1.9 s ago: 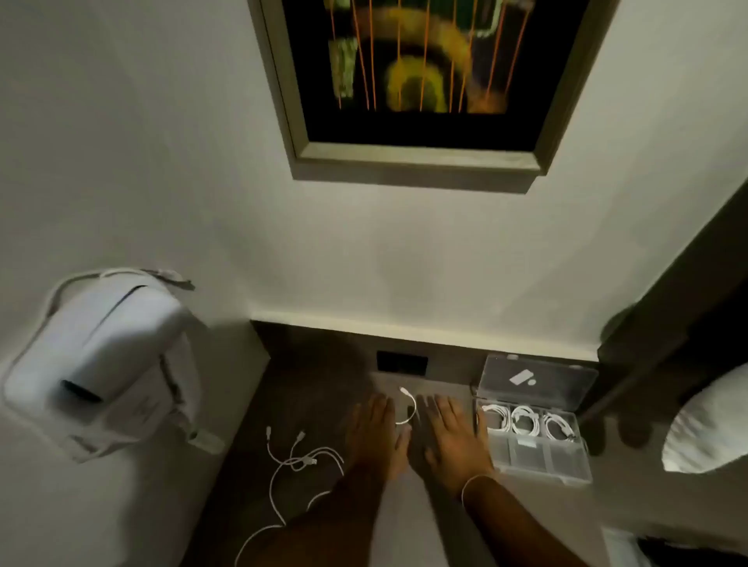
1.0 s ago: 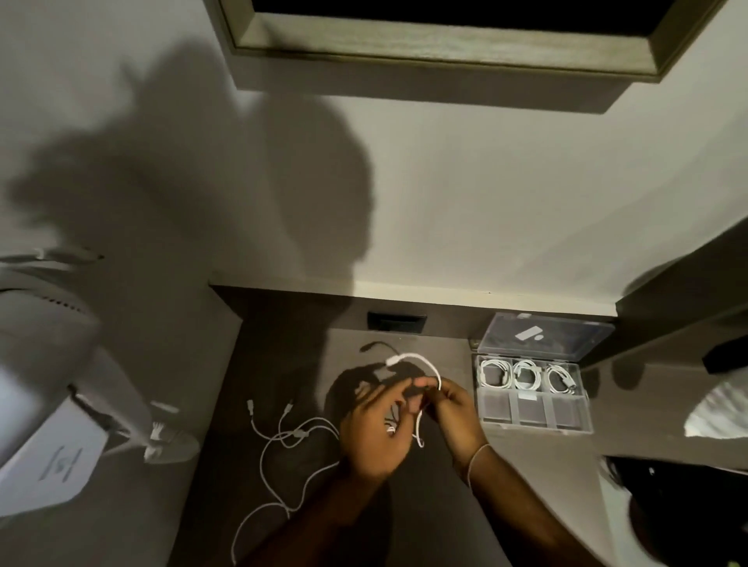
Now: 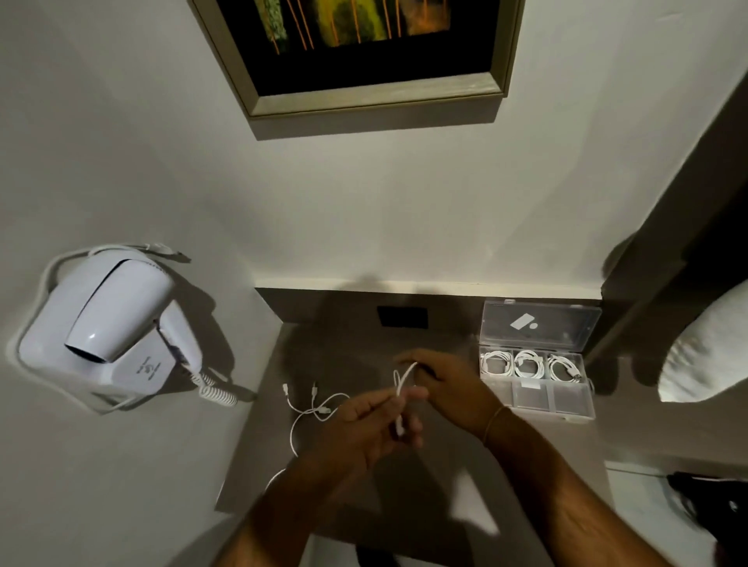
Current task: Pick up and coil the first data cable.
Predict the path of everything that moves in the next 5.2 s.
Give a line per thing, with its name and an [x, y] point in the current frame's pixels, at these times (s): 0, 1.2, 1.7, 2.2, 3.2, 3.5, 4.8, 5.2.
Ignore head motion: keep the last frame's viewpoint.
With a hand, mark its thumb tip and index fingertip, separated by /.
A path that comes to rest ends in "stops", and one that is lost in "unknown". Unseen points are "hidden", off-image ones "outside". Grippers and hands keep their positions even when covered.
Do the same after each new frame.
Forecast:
white data cable: [401, 392] [328, 334] [321, 363] [298, 318] [321, 330] [339, 351] [331, 383] [345, 378]
left hand: [395, 394]/[419, 386] [332, 316]/[348, 307] [323, 352]/[341, 347] [292, 304]/[307, 293] [326, 319]/[341, 314] [330, 341]/[356, 337] [324, 361]/[333, 384] [341, 359]/[356, 369]
right hand: [411, 375]/[396, 375] [346, 357]/[343, 374] [324, 359]/[333, 349] [320, 365]/[328, 413] [317, 355]/[325, 375] [354, 277]/[359, 291] [340, 372]/[335, 351] [358, 372]/[352, 347]

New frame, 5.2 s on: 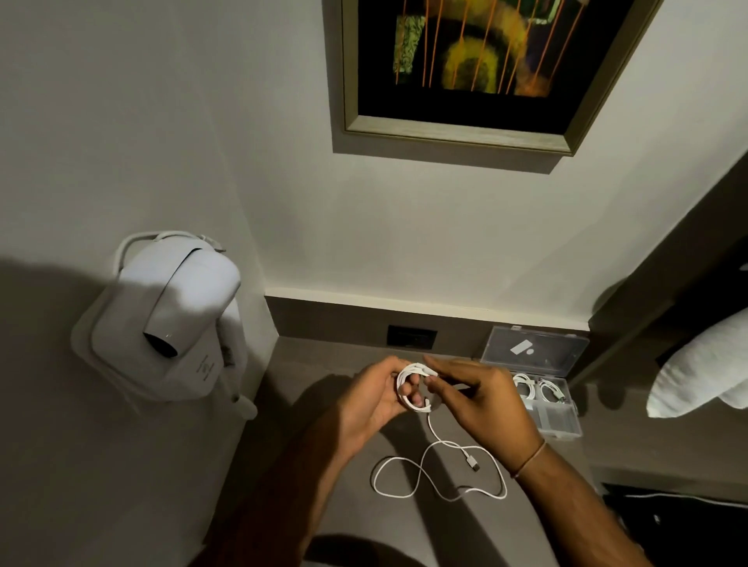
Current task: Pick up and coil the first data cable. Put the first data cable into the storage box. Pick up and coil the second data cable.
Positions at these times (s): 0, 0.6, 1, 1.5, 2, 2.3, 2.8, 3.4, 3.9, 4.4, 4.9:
white data cable: [415, 386] [474, 385] [507, 395] [495, 404] [499, 410] stops
white data cable: [435, 465] [435, 465] [435, 465] [435, 465] [435, 465] [435, 465] [435, 465] [438, 480] [435, 458] [394, 454] [430, 408]
left hand: [409, 367]/[425, 377] [467, 366]/[482, 372] [495, 387]/[491, 381] [494, 393]/[492, 391] [501, 393]/[500, 399] [500, 399]/[498, 403] [498, 393]/[497, 395] [425, 439]/[423, 422] [382, 410]/[393, 409] [367, 369]/[373, 355] [428, 409]/[451, 400]
right hand: [432, 379]/[427, 355] [491, 382]/[490, 366] [516, 391]/[518, 384] [503, 407]/[501, 401] [505, 416]/[506, 411] [502, 418]/[500, 408] [511, 401]/[510, 406] [515, 407]/[508, 410] [423, 403]/[421, 408] [375, 433]/[375, 460] [434, 340]/[438, 350]

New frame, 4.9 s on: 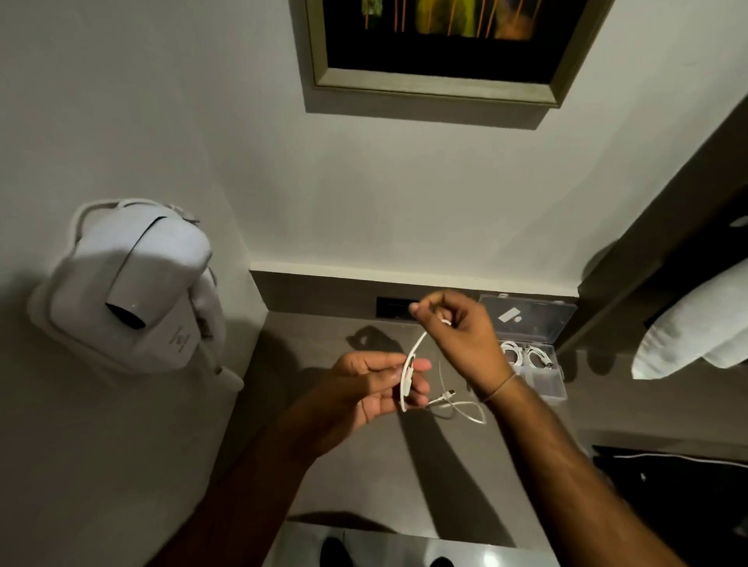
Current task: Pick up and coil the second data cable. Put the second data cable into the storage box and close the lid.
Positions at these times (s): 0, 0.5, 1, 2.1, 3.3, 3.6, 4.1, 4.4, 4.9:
white data cable: [411, 374] [388, 339] [386, 320] [418, 360] [415, 347] [406, 342] [450, 365] [495, 373] [520, 369]
left hand: [405, 374]/[428, 365] [395, 322]/[402, 294] [378, 316]/[408, 295] [413, 357]/[431, 352] [403, 320]/[415, 341] [392, 319]/[404, 335] [434, 346]/[447, 344] [475, 360]/[480, 358] [507, 364]/[507, 377]
right hand: [413, 306]/[417, 316] [413, 360]/[416, 401] [406, 338]/[403, 379] [433, 303]/[448, 338] [434, 342]/[420, 330] [423, 353]/[418, 327] [466, 372]/[467, 356] [506, 377]/[512, 369] [529, 369]/[533, 370]

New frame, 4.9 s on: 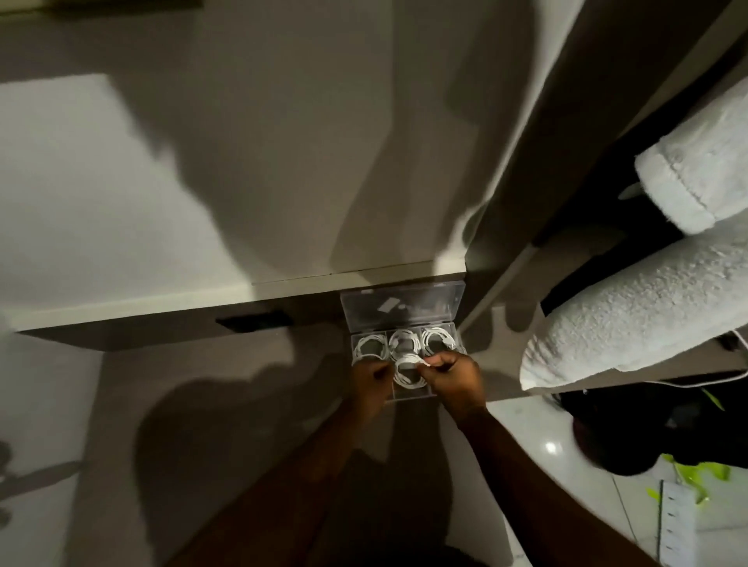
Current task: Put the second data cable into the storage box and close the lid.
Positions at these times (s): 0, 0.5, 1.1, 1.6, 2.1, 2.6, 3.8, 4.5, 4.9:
clear plastic storage box with hinged lid: [406, 337] [406, 337] [406, 337] [406, 337] [406, 337] [406, 337] [403, 341] [407, 361] [405, 363]
left hand: [391, 369]/[392, 386] [395, 378]/[394, 383] [395, 385]/[394, 384] [370, 394]/[373, 380] [375, 391]/[375, 389] [377, 395]/[386, 374] [377, 388]/[377, 381] [363, 382]/[350, 374] [343, 395]/[349, 401]
right hand: [418, 369]/[422, 370] [418, 385]/[423, 382] [411, 402]/[415, 387] [414, 400]/[417, 389] [413, 385]/[417, 378] [415, 384]/[416, 379] [427, 328]/[430, 288] [436, 387]/[435, 377] [435, 416]/[434, 395]

